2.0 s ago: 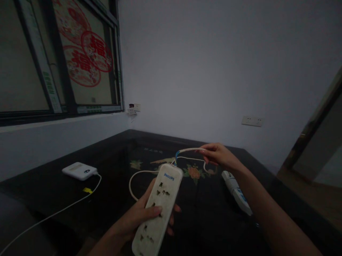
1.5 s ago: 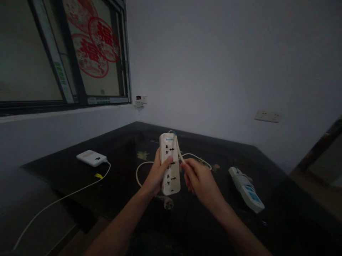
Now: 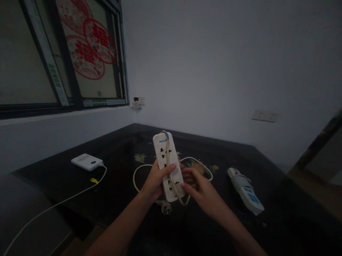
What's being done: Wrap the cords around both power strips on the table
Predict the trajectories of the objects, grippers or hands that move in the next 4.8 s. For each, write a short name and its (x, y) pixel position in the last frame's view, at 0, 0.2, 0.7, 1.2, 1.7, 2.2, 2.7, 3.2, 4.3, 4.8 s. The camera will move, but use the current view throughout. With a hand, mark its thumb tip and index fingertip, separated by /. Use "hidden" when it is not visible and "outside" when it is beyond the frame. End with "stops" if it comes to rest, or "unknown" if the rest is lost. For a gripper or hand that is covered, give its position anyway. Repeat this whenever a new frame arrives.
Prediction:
white Philips power strip with cord: (169, 166) (170, 166) (173, 184) (176, 182) (172, 178) (179, 188) (184, 185) (180, 178) (157, 146) (175, 149)
left hand: (177, 165)/(174, 156) (179, 164)/(172, 154) (163, 157)/(163, 142) (176, 186)/(180, 182) (171, 185)/(176, 176) (177, 200)/(179, 190) (181, 199)/(182, 187) (181, 190)/(186, 168) (158, 148)/(156, 146) (174, 157)/(171, 154)
right hand: (180, 182)/(180, 174) (172, 184)/(174, 177) (188, 188)/(189, 182) (192, 178)/(189, 163) (202, 168)/(207, 169) (203, 166)/(207, 166) unknown

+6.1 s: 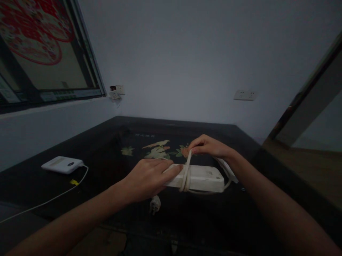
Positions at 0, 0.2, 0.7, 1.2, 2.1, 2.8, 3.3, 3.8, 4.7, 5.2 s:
white Philips power strip with cord: (187, 178) (186, 171) (170, 147) (145, 140) (178, 165) (183, 183) (155, 147) (151, 156) (156, 153) (153, 147)
left hand: (166, 176)/(180, 169) (168, 176)/(177, 163) (169, 159)/(164, 140) (149, 142)/(148, 138) (170, 174)/(175, 156) (176, 201)/(177, 160) (157, 155)/(156, 149) (148, 163)/(158, 161) (149, 166)/(156, 153) (149, 154)/(151, 152)
right hand: (189, 152)/(189, 156) (184, 153)/(185, 158) (180, 157)/(185, 165) (201, 155)/(198, 159) (178, 143)/(179, 146) (181, 161)/(184, 166) (187, 159)/(185, 161) (194, 146)/(197, 154) (195, 151)/(196, 158) (188, 171)/(188, 177)

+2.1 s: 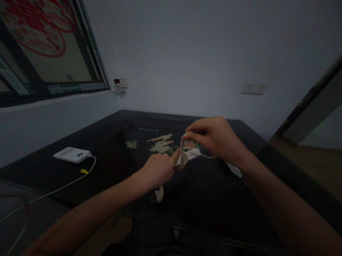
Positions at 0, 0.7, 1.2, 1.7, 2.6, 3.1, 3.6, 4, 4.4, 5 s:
white Philips power strip with cord: (183, 158) (187, 175) (160, 140) (156, 148) (161, 145) (158, 140) (154, 135) (151, 113) (147, 72) (172, 120)
left hand: (175, 166)/(179, 149) (181, 191)/(182, 152) (162, 147)/(161, 141) (154, 154)/(163, 153) (154, 157)/(161, 146) (154, 146)/(155, 144) (150, 144)/(149, 138) (149, 128)/(147, 116) (143, 92)/(142, 79) (167, 131)/(167, 125)
right hand: (184, 135)/(185, 138) (186, 154)/(189, 159) (191, 152)/(189, 154) (199, 140)/(202, 148) (199, 145)/(200, 152) (193, 163)/(193, 169) (205, 153)/(202, 151) (200, 130)/(203, 135) (198, 87)/(204, 95) (201, 68)/(216, 78)

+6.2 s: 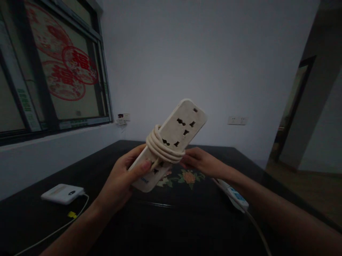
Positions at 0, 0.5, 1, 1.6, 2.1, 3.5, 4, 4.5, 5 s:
white Philips power strip with cord: (167, 146) (157, 141) (156, 156) (173, 164) (166, 154) (211, 245) (182, 198) (161, 162) (169, 175)
left hand: (153, 161)/(157, 144) (147, 150)/(149, 138) (151, 158)/(153, 149) (165, 175)/(167, 154) (160, 167)/(159, 148) outside/(190, 228) (164, 212)/(164, 190) (155, 171)/(154, 164) (163, 184)/(164, 174)
right hand: (178, 155)/(187, 167) (179, 179)/(177, 174) (193, 187)/(197, 200) (203, 230)/(206, 238) unknown

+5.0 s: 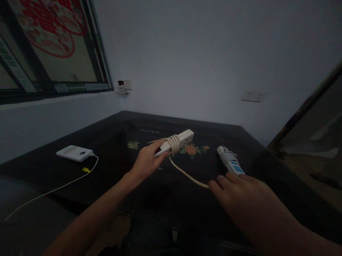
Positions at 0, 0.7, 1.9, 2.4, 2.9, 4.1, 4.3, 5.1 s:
white Philips power strip with cord: (174, 144) (202, 190) (187, 173) (185, 161) (183, 167) (194, 167) stops
left hand: (167, 152)/(169, 144) (186, 196)/(197, 186) (168, 186)/(174, 169) (178, 166)/(175, 162) (175, 169)/(176, 166) (198, 185)/(187, 169) (198, 184)/(190, 169) (201, 197)/(182, 162)
right hand: (226, 191)/(214, 196) (218, 154)/(225, 157) (204, 171)/(200, 174) (201, 172)/(200, 171) (197, 188)/(186, 180) (204, 192)/(217, 183) (203, 190)/(211, 186) (212, 190)/(221, 174)

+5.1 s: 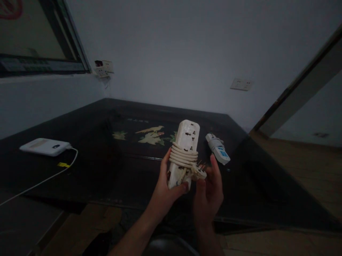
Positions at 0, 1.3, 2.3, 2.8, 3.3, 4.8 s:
white Philips power strip with cord: (184, 156) (179, 158) (183, 163) (179, 168) (176, 168) (174, 170)
left hand: (190, 183)/(171, 150) (181, 174)/(169, 153) (175, 174)/(174, 156) (176, 181)/(173, 158) (178, 186)/(168, 158) (177, 179)/(175, 163)
right hand: (200, 175)/(210, 160) (188, 179)/(187, 163) (190, 190)/(186, 173) (192, 194)/(188, 174) (189, 191)/(189, 173) (185, 195)/(183, 179)

